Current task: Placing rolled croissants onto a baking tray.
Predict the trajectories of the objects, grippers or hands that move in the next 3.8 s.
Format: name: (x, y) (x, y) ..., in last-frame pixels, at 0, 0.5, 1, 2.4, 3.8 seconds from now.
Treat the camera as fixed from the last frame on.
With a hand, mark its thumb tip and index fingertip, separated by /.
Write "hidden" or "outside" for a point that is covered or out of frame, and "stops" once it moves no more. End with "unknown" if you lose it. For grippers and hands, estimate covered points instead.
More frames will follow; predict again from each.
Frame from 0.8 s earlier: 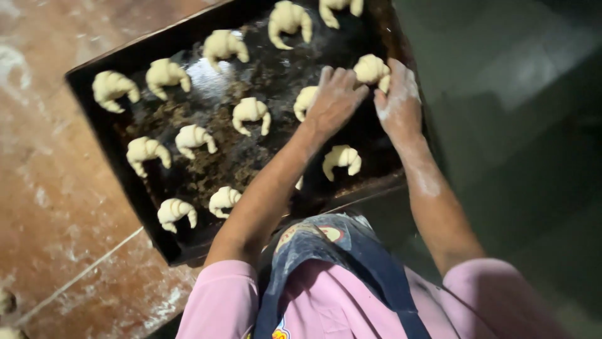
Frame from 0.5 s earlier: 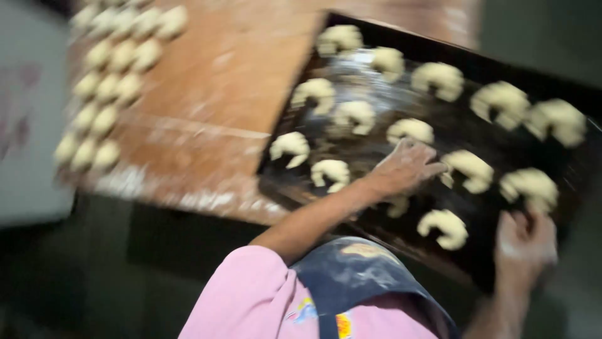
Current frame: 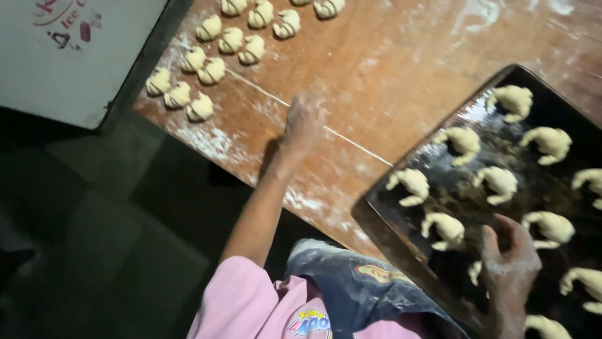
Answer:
rolled croissant dough: (287, 24) (294, 22) (330, 42) outside outside
left hand: (326, 110)/(323, 94) (304, 30)/(296, 6) (329, 35)/(334, 26) outside outside
right hand: (486, 229)/(497, 221) (393, 195)/(405, 189) (372, 166)/(389, 154) outside outside

